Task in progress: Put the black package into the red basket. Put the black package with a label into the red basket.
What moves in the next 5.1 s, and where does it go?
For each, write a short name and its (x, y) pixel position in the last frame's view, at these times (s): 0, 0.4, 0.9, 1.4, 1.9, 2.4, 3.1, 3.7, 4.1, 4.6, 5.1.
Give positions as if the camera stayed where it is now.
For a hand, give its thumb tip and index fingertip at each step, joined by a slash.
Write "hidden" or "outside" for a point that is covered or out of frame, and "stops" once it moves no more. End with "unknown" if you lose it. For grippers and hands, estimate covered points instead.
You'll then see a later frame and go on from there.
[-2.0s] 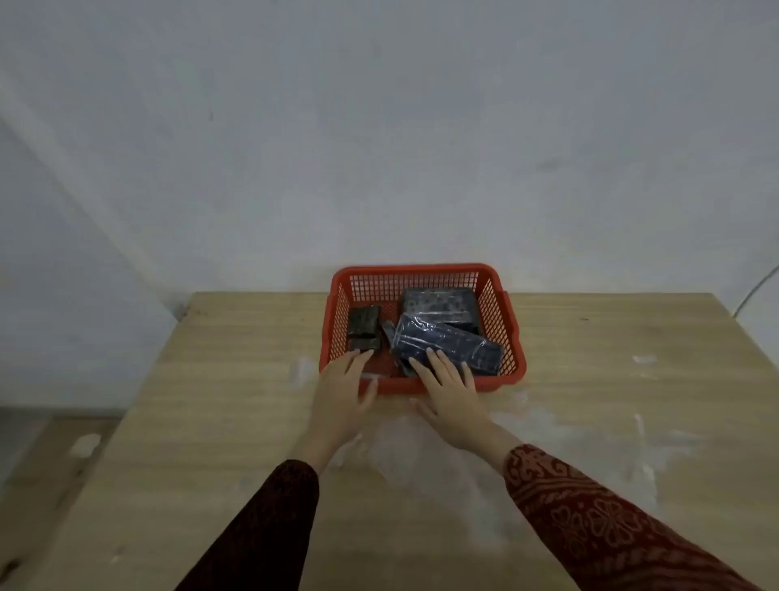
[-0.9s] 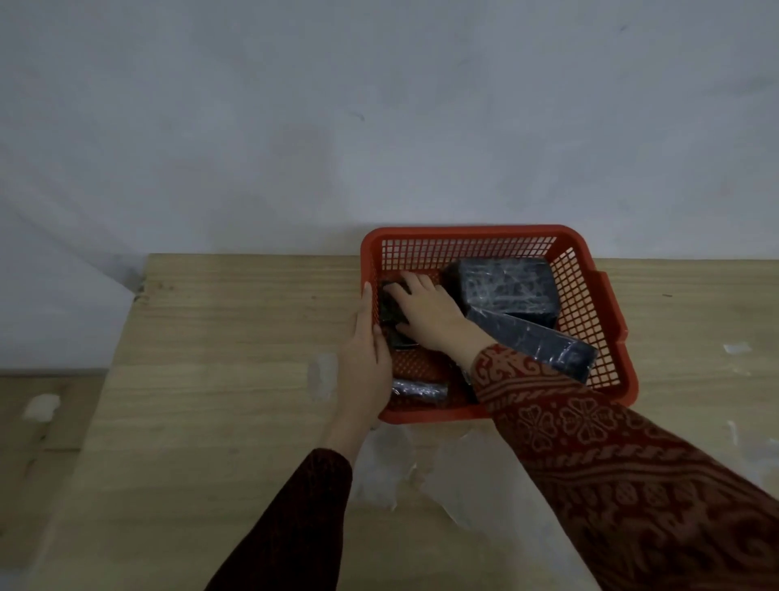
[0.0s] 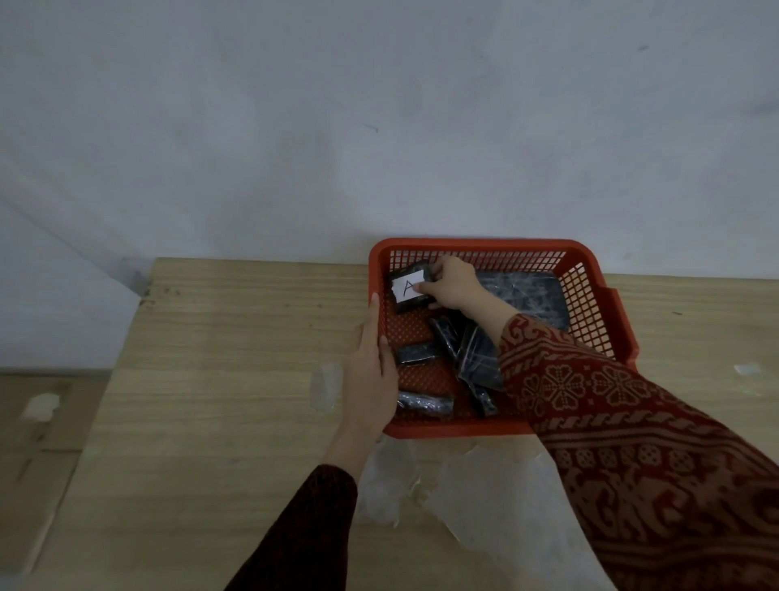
long flat black package: (489, 357) (489, 357) (519, 363) (569, 326) (657, 487) (665, 455) stops
tiny black package: (416, 353) (416, 353) (416, 353) (416, 353) (416, 353) (416, 353) (419, 351) (407, 325) stops
long thin black package: (461, 363) (461, 363) (461, 363) (461, 363) (461, 363) (461, 363) (461, 363) (461, 363) (452, 349) (458, 375) (448, 403)
left hand: (382, 337)/(369, 294) (382, 337)/(369, 294) (401, 369)/(404, 351) (475, 459)/(473, 417) (503, 452)/(476, 421) (508, 457)/(478, 421) (400, 346)/(376, 309) (393, 348)/(373, 307) stops
right hand: (412, 290)/(427, 285) (416, 294)/(428, 268) (522, 406)/(518, 326) (592, 394)/(637, 307) (670, 518)/(712, 471) (630, 460)/(649, 414) (420, 361)/(422, 333) (410, 318)/(412, 310) (443, 372)/(456, 338) (468, 374)/(458, 378) (454, 410)/(448, 394)

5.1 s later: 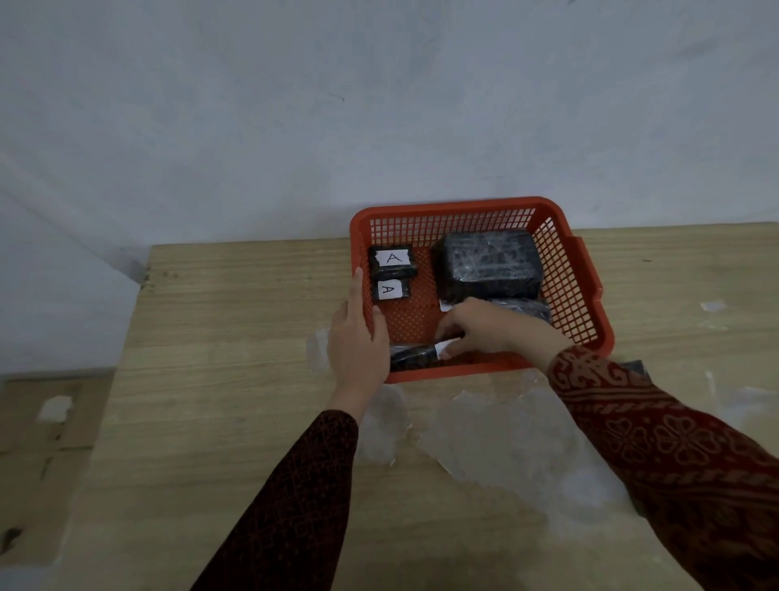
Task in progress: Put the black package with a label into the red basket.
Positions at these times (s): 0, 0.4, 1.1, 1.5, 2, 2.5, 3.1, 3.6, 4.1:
short black roll package: (405, 349) (405, 349) (415, 336) (410, 328) (404, 306) stops
small rectangular black package: (526, 311) (526, 311) (526, 311) (526, 311) (526, 311) (518, 311) (458, 319) (412, 325) (421, 312)
right hand: (439, 358)/(433, 346) (440, 362)/(435, 349) (436, 359)/(445, 338) (428, 332)/(425, 315) (421, 300)/(432, 302) (501, 330)/(503, 294) (451, 322)/(445, 306) (408, 326)/(397, 307) (422, 310)/(429, 299)

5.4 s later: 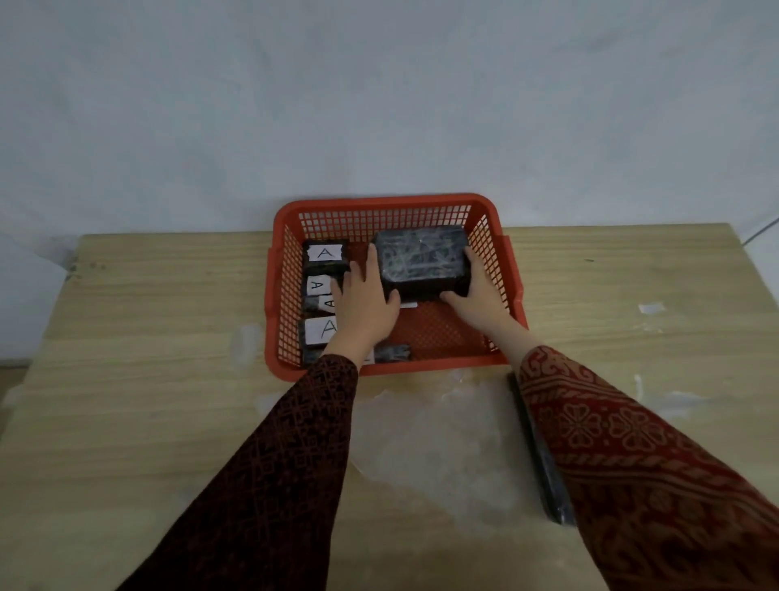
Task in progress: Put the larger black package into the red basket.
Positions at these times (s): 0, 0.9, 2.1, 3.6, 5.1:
long flat black package: (544, 451) (544, 451) (544, 451) (628, 440) (411, 312)
left hand: (395, 291)/(370, 249) (387, 266)/(364, 240) (402, 278)/(367, 227) (625, 416)/(637, 386) (403, 303)/(372, 286)
right hand: (442, 298)/(469, 252) (454, 253)/(465, 216) (420, 251)/(404, 224) (720, 495)/(701, 482) (481, 324)/(471, 271)

